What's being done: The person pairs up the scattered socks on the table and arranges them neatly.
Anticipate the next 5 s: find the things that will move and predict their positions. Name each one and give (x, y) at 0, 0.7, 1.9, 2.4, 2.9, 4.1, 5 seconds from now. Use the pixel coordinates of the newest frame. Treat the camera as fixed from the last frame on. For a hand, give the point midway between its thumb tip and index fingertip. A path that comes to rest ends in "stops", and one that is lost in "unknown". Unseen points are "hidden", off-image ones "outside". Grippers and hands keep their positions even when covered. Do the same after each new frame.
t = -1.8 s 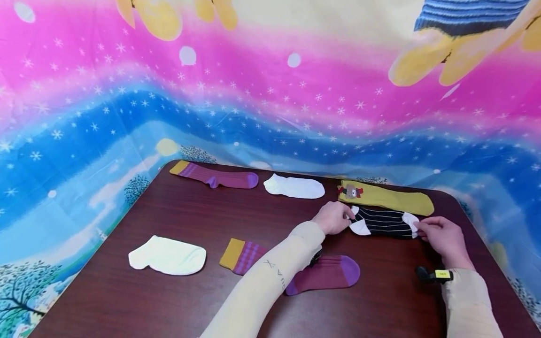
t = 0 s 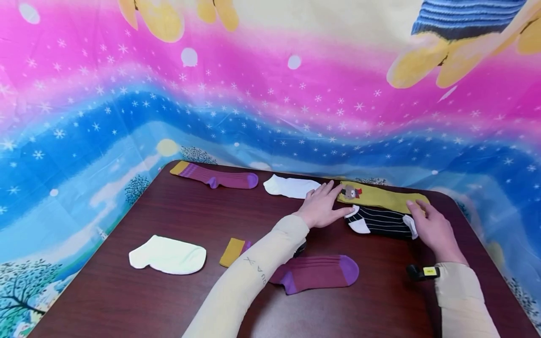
left hand: (352, 197) (333, 187) (303, 185) (293, 186) (282, 186) (239, 185) (215, 197)
right hand: (420, 202) (401, 193) (361, 195) (346, 198) unknown

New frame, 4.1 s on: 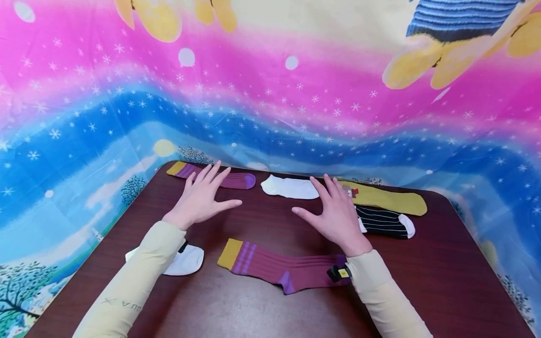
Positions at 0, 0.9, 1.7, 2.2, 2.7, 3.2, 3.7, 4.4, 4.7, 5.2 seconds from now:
white ankle sock: (180, 260) (180, 260) (180, 260) (180, 260) (174, 255) (173, 256) (175, 254) (193, 230) (209, 221) (225, 214)
left hand: (237, 185) (213, 197) (182, 215) (162, 235) (158, 243) (157, 246) (157, 246) (175, 227) (187, 220) (207, 211)
right hand: (307, 194) (270, 199) (229, 213) (206, 238) (202, 255) (204, 262) (205, 264) (223, 245) (231, 235) (243, 222)

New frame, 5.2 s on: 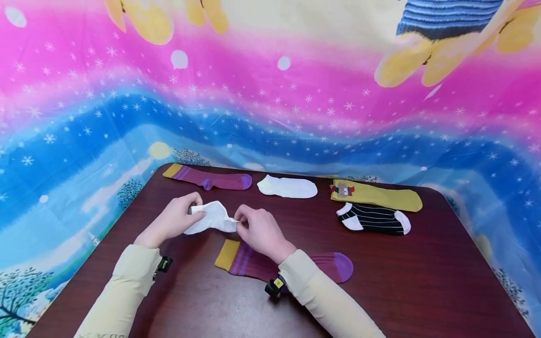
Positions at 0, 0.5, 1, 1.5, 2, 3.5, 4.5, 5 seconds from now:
white ankle sock: (211, 217) (221, 213) (228, 208) (240, 205) (258, 199) (297, 189) (329, 186) (346, 195)
left hand: (204, 213) (212, 206) (214, 203) (221, 203) (233, 199) (274, 187) (306, 182) (321, 192)
right hand: (240, 223) (251, 215) (263, 210) (277, 206) (292, 198) (337, 187) (372, 185) (390, 191)

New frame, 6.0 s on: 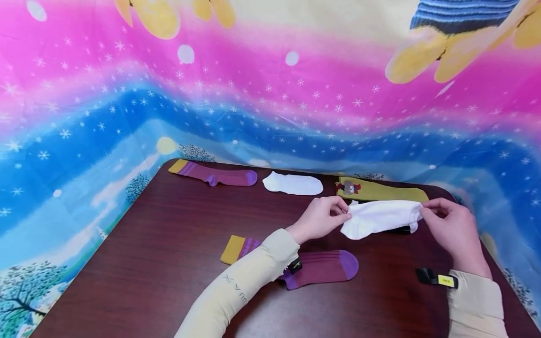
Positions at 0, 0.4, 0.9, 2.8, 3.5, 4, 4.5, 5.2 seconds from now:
black pinstriped ankle sock: (397, 231) (397, 231) (397, 231) (386, 217) stops
white ankle sock: (381, 217) (386, 226) (396, 247) (398, 251) stops
left hand: (354, 217) (359, 223) (365, 239) (364, 225) (356, 193) (344, 186) (327, 184) (302, 182)
right hand: (425, 208) (429, 222) (432, 237) (431, 233) (417, 208) (402, 199) (381, 195) unknown

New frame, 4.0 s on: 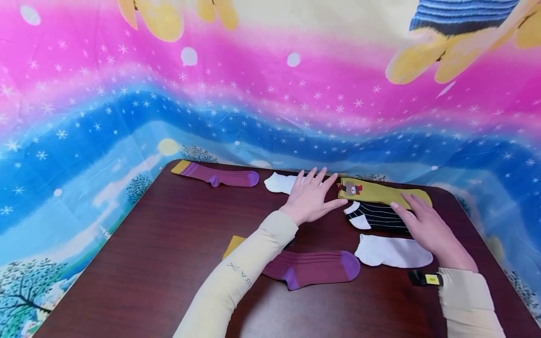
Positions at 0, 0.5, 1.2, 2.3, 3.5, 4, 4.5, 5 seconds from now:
white ankle sock: (282, 183) (282, 183) (282, 183) (282, 183) (282, 183) (303, 181) stops
left hand: (345, 187) (328, 185) (303, 183) (287, 182) (286, 174) (287, 176) (284, 180) (282, 188)
right hand: (403, 199) (382, 195) unknown

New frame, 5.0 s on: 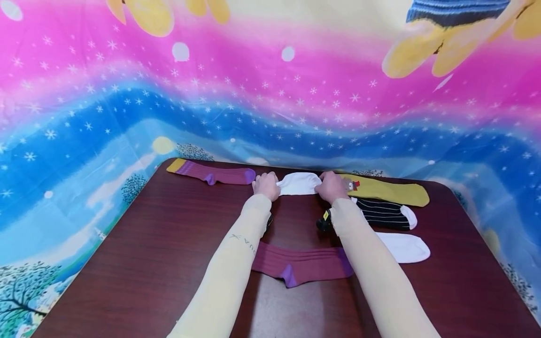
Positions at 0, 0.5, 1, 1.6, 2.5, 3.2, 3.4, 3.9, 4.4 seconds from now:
white ankle sock: (298, 183) (298, 184) (299, 185) (300, 187) (305, 181) (309, 183) (312, 184) (319, 183) (331, 184)
left hand: (279, 185) (280, 188) (280, 190) (281, 190) (284, 176) (281, 181) (283, 181) (290, 180) (300, 182)
right hand: (322, 185) (322, 186) (322, 186) (325, 188) (333, 181) (342, 183) (345, 183) (354, 184) (368, 185)

